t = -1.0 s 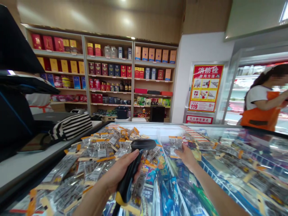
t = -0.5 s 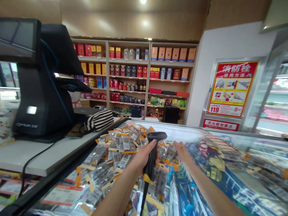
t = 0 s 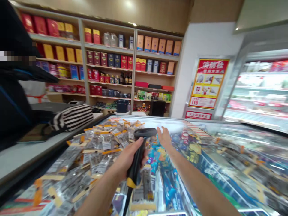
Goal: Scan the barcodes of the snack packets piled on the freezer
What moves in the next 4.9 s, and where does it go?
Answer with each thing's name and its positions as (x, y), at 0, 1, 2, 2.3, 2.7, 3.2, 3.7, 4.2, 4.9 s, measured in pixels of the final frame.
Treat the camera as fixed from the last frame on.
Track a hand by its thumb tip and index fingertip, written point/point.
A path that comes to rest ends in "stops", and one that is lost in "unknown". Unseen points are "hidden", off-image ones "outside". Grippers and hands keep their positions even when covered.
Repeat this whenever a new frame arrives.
black and yellow barcode scanner: (139, 152) (145, 157) (147, 160) (147, 160) (142, 153) (143, 154) (147, 158) (167, 164) (158, 158)
clear snack packet with orange ends: hidden (179, 146) (177, 136) (176, 138) (165, 144) hidden hidden hidden hidden
clear snack packet with orange ends: hidden hidden hidden hidden hidden outside outside (233, 174) hidden
left hand: (145, 140)/(149, 152) (148, 143)/(154, 151) (150, 146)/(154, 157) (152, 149)/(155, 158) (146, 142)/(149, 152) (148, 143)/(151, 150) (151, 145)/(154, 153) (172, 150)/(174, 159) (162, 145)/(166, 153)

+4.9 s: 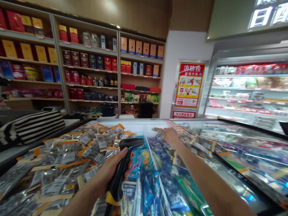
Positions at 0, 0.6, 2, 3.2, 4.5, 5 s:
black and yellow barcode scanner: (123, 165) (120, 167) (102, 155) (101, 156) outside outside
clear snack packet with orange ends: (159, 131) (157, 139) hidden hidden hidden hidden
clear snack packet with orange ends: hidden hidden hidden (153, 132) (154, 145) (146, 151)
left hand: (129, 150)/(133, 158) (125, 149)/(133, 156) (106, 139)/(114, 146) (105, 139)/(111, 146) (83, 179)/(95, 196) (71, 201)/outside
right hand: (165, 133)/(165, 130) (161, 137)/(161, 136) (153, 139)/(155, 134) (155, 137)/(155, 136) (154, 149)/(155, 147) (148, 156)/(149, 153)

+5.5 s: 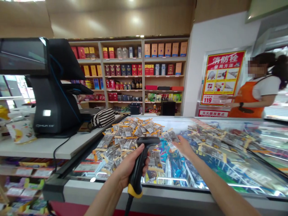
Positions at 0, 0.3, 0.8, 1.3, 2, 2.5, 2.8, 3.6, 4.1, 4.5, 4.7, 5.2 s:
black and yellow barcode scanner: (140, 162) (120, 157) (114, 163) (133, 159) (159, 162) (171, 161) (174, 155) (157, 152) (140, 153) (158, 157) (160, 158) (161, 161)
clear snack packet with orange ends: (170, 139) (167, 137) (141, 140) hidden hidden hidden hidden hidden hidden hidden hidden hidden
clear snack packet with orange ends: hidden hidden hidden hidden (189, 138) (201, 139) (209, 139) (201, 146) (163, 143) hidden hidden hidden
clear snack packet with orange ends: hidden hidden hidden hidden hidden hidden hidden hidden hidden (214, 154) (216, 155) (202, 152)
left hand: (143, 145)/(149, 154) (126, 144)/(129, 152) (119, 149)/(123, 158) (138, 146)/(142, 155) (161, 147)/(167, 156) (175, 146)/(179, 155) (179, 147)/(181, 152) (161, 142)/(166, 147) (145, 142)/(148, 148) (162, 145)/(166, 153) (164, 146)/(166, 155) (165, 147)/(170, 155)
right hand: (174, 142)/(174, 139) (170, 138)/(172, 131) (141, 144)/(149, 134) (154, 137)/(159, 128) (191, 142)/(193, 139) (206, 141)/(206, 137) (216, 145)/(216, 140) (208, 146)/(208, 140) (168, 142)/(166, 140) (217, 151)/(213, 145) (224, 157)/(220, 151) (201, 149)/(203, 151)

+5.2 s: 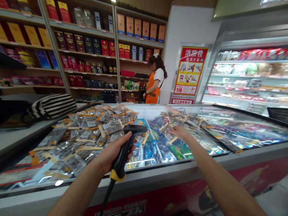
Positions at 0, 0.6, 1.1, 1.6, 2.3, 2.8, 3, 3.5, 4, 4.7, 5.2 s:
black and yellow barcode scanner: (126, 149) (125, 133) (132, 133) (129, 136) (122, 136) (103, 136) (108, 135) (118, 135) (124, 133) (123, 137) (113, 136)
clear snack packet with orange ends: (169, 133) (167, 125) (166, 124) (165, 124) (163, 125) (130, 127) (129, 126) hidden hidden hidden hidden
clear snack packet with orange ends: hidden hidden hidden hidden hidden hidden hidden (174, 122) (161, 120) (161, 121) (146, 127)
left hand: (131, 134)/(136, 141) (130, 121)/(134, 129) (138, 122)/(139, 131) (135, 125)/(137, 134) (129, 125)/(130, 134) (111, 123)/(112, 132) (116, 124)/(117, 133) (125, 123)/(126, 131) (130, 122)/(130, 132) (129, 125)/(130, 134) (120, 124)/(122, 132)
right hand: (169, 131)/(170, 132) (170, 124)/(169, 122) (170, 124)/(168, 122) (169, 123)/(168, 122) (168, 123)/(166, 123) (136, 123)/(136, 124) (144, 120)/(145, 121) (176, 126)/(179, 122) (163, 123)/(163, 121) (165, 124)/(164, 123) (151, 123)/(152, 120)

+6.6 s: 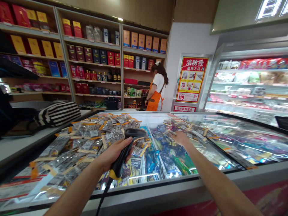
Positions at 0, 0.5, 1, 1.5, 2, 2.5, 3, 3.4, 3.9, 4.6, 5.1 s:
black and yellow barcode scanner: (125, 151) (125, 151) (125, 150) (125, 144) (129, 139) (130, 138) (129, 147) (124, 148) (124, 147) (120, 147) (128, 147)
clear snack packet with orange ends: (171, 135) (166, 133) (165, 132) (142, 137) hidden hidden hidden hidden hidden hidden hidden
clear snack packet with orange ends: hidden hidden hidden hidden hidden (165, 124) (161, 133) (159, 132) (159, 132) (144, 137) hidden
left hand: (132, 138)/(133, 147) (132, 139)/(132, 148) (134, 139)/(134, 148) (132, 132)/(133, 140) (134, 129)/(134, 137) (135, 127)/(136, 137) (136, 135)/(137, 144) (131, 135)/(132, 144) (131, 136)/(132, 145) (128, 135)/(129, 142) (134, 136)/(135, 145)
right hand: (171, 136)/(174, 135) (168, 134)/(168, 131) (167, 134)/(167, 131) (150, 137)/(147, 132) (165, 125)/(164, 123) (167, 132)/(165, 131) (164, 139)/(167, 136) (161, 135)/(165, 129) (161, 135)/(165, 129) (153, 129)/(152, 126) (182, 138)/(182, 136)

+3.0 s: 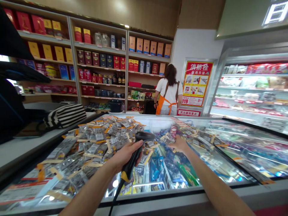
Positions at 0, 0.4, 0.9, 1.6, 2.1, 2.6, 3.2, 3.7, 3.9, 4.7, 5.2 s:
black and yellow barcode scanner: (135, 153) (131, 154) (131, 154) (126, 153) (134, 154) (133, 156) (131, 156) (132, 159) (132, 158) (124, 152) (134, 151)
clear snack packet with orange ends: (167, 139) (165, 139) (165, 138) (150, 144) hidden hidden hidden hidden hidden hidden hidden
clear snack packet with orange ends: hidden hidden hidden hidden hidden (194, 142) (169, 141) (170, 138) (171, 138) (146, 139) hidden
left hand: (142, 141)/(143, 150) (137, 141)/(139, 150) (138, 143)/(138, 152) (134, 140)/(135, 149) (140, 142)/(141, 151) (139, 143)/(140, 151) (137, 143)/(138, 151) (139, 145)/(141, 155) (140, 146)/(141, 155) (131, 139)/(133, 147) (139, 140)/(140, 149)
right hand: (169, 145)/(172, 141) (166, 141)/(170, 135) (166, 141)/(170, 135) (158, 134)/(157, 131) (188, 144)/(187, 143) (186, 144)/(185, 143) (171, 139)/(172, 137) (173, 135)/(174, 134) (173, 135)/(174, 134) (151, 130)/(149, 128) (195, 140)/(194, 139)

